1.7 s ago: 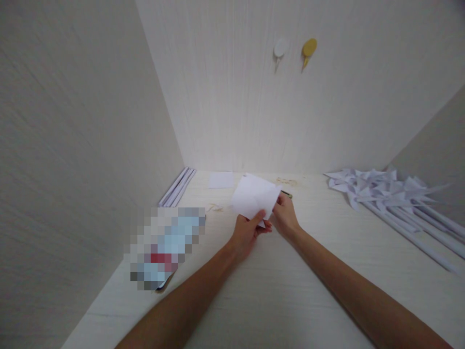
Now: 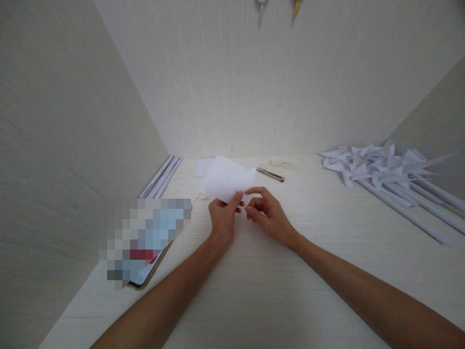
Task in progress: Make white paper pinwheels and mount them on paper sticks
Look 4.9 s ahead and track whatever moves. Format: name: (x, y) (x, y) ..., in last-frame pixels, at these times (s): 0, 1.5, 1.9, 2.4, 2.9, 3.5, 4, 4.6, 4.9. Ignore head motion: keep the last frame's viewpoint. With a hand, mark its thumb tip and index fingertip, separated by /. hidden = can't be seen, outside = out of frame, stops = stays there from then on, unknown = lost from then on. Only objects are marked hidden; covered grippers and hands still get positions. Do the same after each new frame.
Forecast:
white paper pinwheel sheet: (229, 178) (231, 181) (243, 200) (256, 220) (256, 221) (255, 219) (254, 224) (253, 220) (258, 224)
thin wooden toothpick: (242, 205) (244, 197) (256, 201) (271, 217) (268, 221) (267, 221) (271, 217) stops
left hand: (244, 193)/(240, 196) (248, 196)/(246, 195) (232, 202)/(214, 188) (241, 245)/(246, 228) (245, 240)/(248, 244) (243, 235)/(244, 247) (246, 241)/(248, 244) (251, 243)/(242, 249) (252, 250)/(248, 255)
right hand: (246, 208)/(245, 196) (248, 203)/(247, 200) (260, 200)/(262, 201) (278, 214)/(277, 213) (274, 218)/(275, 219) (272, 220)/(274, 220) (272, 220)/(276, 221) (273, 218)/(275, 219) (273, 215)/(274, 215)

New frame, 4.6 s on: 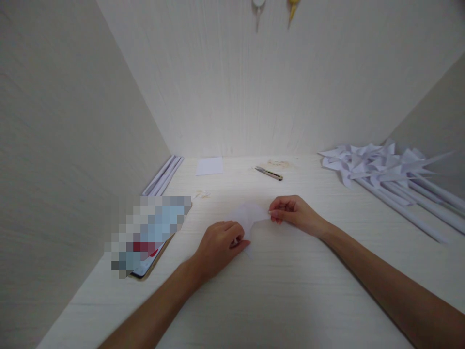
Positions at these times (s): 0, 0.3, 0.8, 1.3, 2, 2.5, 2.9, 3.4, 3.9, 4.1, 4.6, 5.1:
white paper pinwheel sheet: (249, 216) (254, 221) (253, 218) (251, 218) (243, 217) (240, 215) (237, 212) (235, 211) (239, 217) (241, 213) (245, 208) (245, 220)
thin wooden toothpick: (267, 212) (266, 214) (265, 217) (263, 219) (252, 224) hidden hidden hidden (246, 222) (246, 223) (262, 211) (258, 217)
left hand: (247, 239)/(238, 244) (248, 245)/(244, 249) (251, 247)/(253, 252) (246, 235)/(248, 238) (246, 234)/(248, 216) (246, 233)/(246, 215) (247, 231)/(246, 215) (245, 229)/(244, 214) (241, 229)/(237, 215) (242, 226)/(235, 216) (220, 228)/(234, 217) (237, 234)/(236, 237)
right hand: (268, 214)/(271, 215) (268, 211)/(270, 212) (268, 212)/(270, 212) (268, 217)/(271, 216) (256, 222)/(251, 229) (254, 228)/(250, 234) (252, 231)/(246, 237) (244, 224)/(250, 229) (245, 222)/(249, 223) (244, 222)/(249, 222) (262, 207)/(265, 207) (258, 214)/(261, 215)

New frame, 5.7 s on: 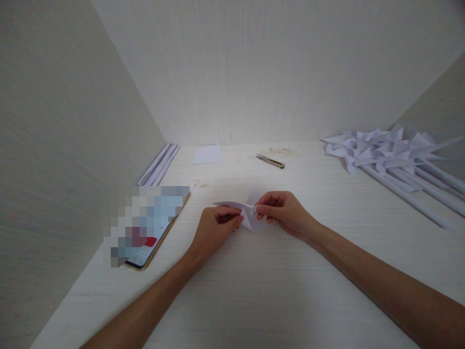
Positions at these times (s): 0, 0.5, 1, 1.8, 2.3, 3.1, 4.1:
right hand: (253, 209)/(257, 209) (248, 211)/(252, 212) (250, 213)/(248, 216) (247, 210)/(248, 214) (245, 212)/(248, 213) (244, 213)/(248, 215) (248, 208)/(251, 212)

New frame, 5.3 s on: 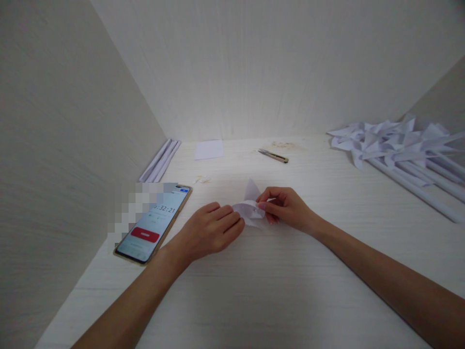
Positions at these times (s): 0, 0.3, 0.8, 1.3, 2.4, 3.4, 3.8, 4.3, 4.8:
white paper pinwheel sheet: (248, 208) (246, 212) (245, 205) (234, 197) (234, 199) (233, 199) (232, 201) (233, 204) (234, 209)
thin wooden toothpick: (257, 205) (257, 206) (257, 202) (249, 200) (255, 198) (254, 198) (254, 198) (253, 200) (245, 208)
left hand: (240, 224)/(241, 225) (232, 223)/(233, 227) (226, 214)/(232, 212) (220, 195)/(212, 184) (220, 192)/(220, 187) (219, 190)/(221, 189) (214, 187)/(217, 189) (211, 196)/(212, 199) (217, 196)/(218, 203)
right hand: (255, 205)/(260, 209) (255, 206)/(260, 211) (256, 200)/(261, 204) (248, 198)/(252, 206) (255, 194)/(260, 202) (254, 193)/(259, 202) (254, 193)/(259, 202) (253, 195)/(257, 204) (244, 205)/(251, 214)

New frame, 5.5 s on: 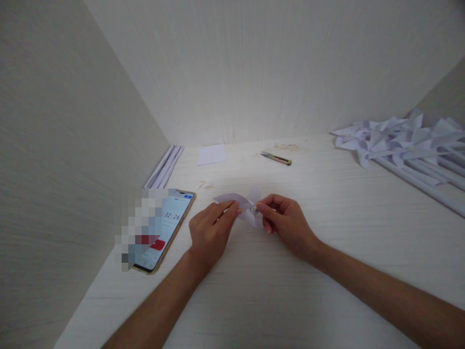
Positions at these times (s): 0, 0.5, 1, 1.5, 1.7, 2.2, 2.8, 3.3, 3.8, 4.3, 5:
thin wooden toothpick: (255, 207) (257, 207) (253, 214) (252, 216) (253, 218) hidden hidden hidden hidden hidden hidden
left hand: (238, 212)/(244, 207) (238, 212)/(242, 210) (243, 219)/(245, 221) (243, 222)/(243, 229) (243, 224)/(244, 229) (242, 224)/(242, 230) (240, 221)/(238, 231) (241, 221)/(243, 222) (242, 220)/(241, 222) (240, 221)/(245, 215) (243, 211)/(248, 207)
right hand: (254, 202)/(259, 212) (257, 204)/(261, 211) (252, 212)/(256, 218) (253, 214)/(255, 219) (253, 217)/(254, 221) (250, 219)/(251, 225) (248, 222)/(257, 227) (251, 215)/(259, 223) (250, 219)/(259, 225) (249, 218)/(254, 222) (252, 220)/(252, 228)

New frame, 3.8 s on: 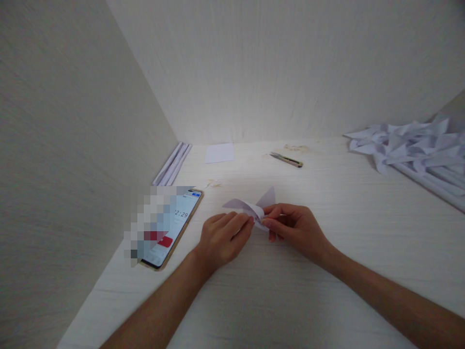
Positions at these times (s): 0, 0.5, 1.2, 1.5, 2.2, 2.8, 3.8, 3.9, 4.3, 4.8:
left hand: (252, 222)/(251, 224) (250, 222)/(254, 217) (253, 212)/(258, 209) (254, 208)/(260, 207) (247, 204)/(252, 214) (249, 208)/(252, 209) (253, 207)/(257, 211) stops
right hand: (261, 221)/(269, 228) (259, 220)/(264, 225) (261, 223)/(262, 230) (264, 216)/(265, 220) (261, 218)/(263, 223) (262, 216)/(262, 221) (263, 214)/(262, 217) (264, 213)/(263, 216) (263, 209)/(267, 210) (258, 214)/(263, 210)

